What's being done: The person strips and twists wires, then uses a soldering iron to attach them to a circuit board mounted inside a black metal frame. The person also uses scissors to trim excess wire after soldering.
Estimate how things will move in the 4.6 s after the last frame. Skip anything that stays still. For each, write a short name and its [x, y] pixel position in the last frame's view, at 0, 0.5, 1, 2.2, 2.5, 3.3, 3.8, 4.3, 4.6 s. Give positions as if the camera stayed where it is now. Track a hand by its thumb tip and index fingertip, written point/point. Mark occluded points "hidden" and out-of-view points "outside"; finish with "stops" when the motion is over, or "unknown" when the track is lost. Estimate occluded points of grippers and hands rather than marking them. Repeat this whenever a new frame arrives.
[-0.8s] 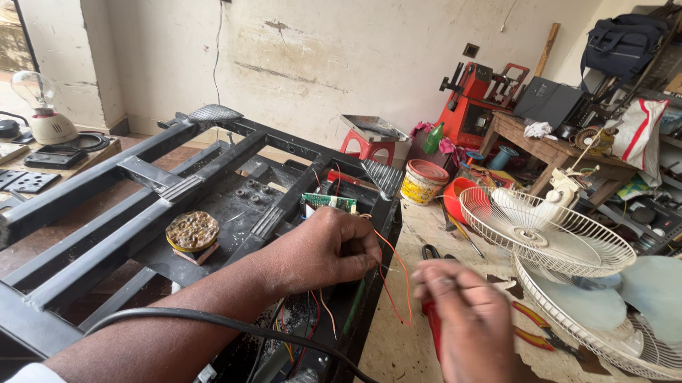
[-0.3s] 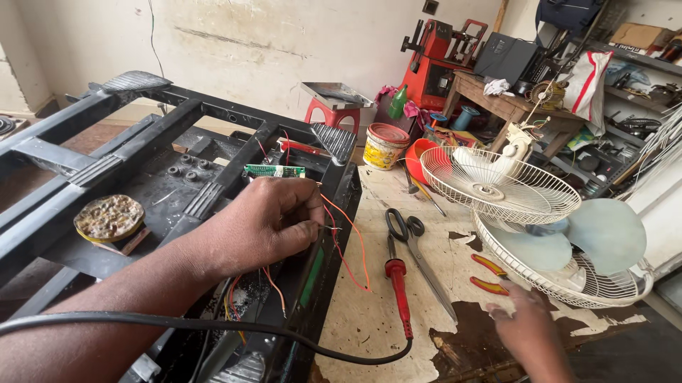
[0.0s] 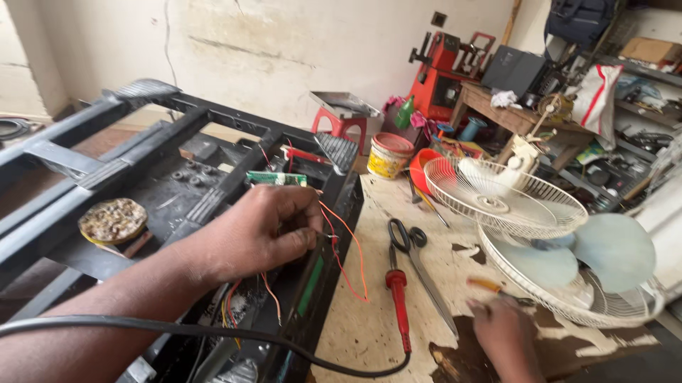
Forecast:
black-handled scissors: [418, 265] [414, 262] [443, 274] [449, 290] [453, 299] [486, 281] [376, 273] [342, 269] [338, 266]
red and yellow cutting pliers: [501, 292] [491, 303] stops
orange and red wires: [350, 251] [342, 254] [330, 264] [331, 242] [336, 249] [317, 256] [311, 251] [300, 242] [297, 242]
left hand: [311, 237]/[309, 235] [311, 234]/[324, 229] [310, 235]/[322, 231] [310, 232]/[317, 230] [312, 226]/[315, 226] [312, 215]/[313, 213] [308, 202]/[304, 204] [296, 184]/[299, 196] [299, 187]/[302, 197]
right hand: [473, 300]/[484, 310] [447, 316]/[451, 316] [489, 317]/[483, 307] [465, 293]/[482, 282] [452, 337]/[470, 332] [465, 306]/[477, 305] [376, 351]/[374, 338] [359, 343]/[341, 318] [356, 345]/[346, 336]

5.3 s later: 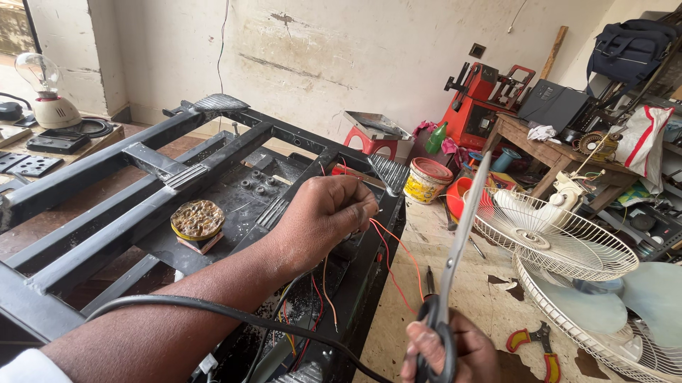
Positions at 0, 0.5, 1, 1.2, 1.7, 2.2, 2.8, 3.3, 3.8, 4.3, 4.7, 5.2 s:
black-handled scissors: [448, 274] [412, 250] [434, 235] [455, 222] [502, 229] [400, 267] [392, 267] [384, 267] [377, 260] [377, 266] [439, 202] [379, 210]
pale pink wire: [327, 295] [327, 295] [357, 281] [391, 272] [380, 253] [369, 196] [369, 199] [365, 196] [361, 196] [360, 195] [354, 192] [336, 167]
left hand: [373, 207]/[368, 217] [366, 197]/[363, 204] [378, 212]/[375, 217] [391, 263]/[388, 253] [382, 247]/[381, 242] [365, 203]/[366, 202] [365, 202]/[369, 201] [360, 201]/[363, 202] [360, 203]/[359, 208] [359, 204]/[358, 206] [357, 195]/[353, 203] [334, 173]/[334, 174]
right hand: [416, 330]/[418, 328] [355, 330]/[380, 299] [382, 306]/[398, 295] [394, 281]/[413, 271] [427, 272]/[444, 274] [375, 336]/[393, 328] [371, 337]/[392, 329] [366, 332]/[382, 322] [360, 335]/[376, 324] [358, 336]/[369, 319] [402, 275]/[421, 280] [364, 279]/[387, 269]

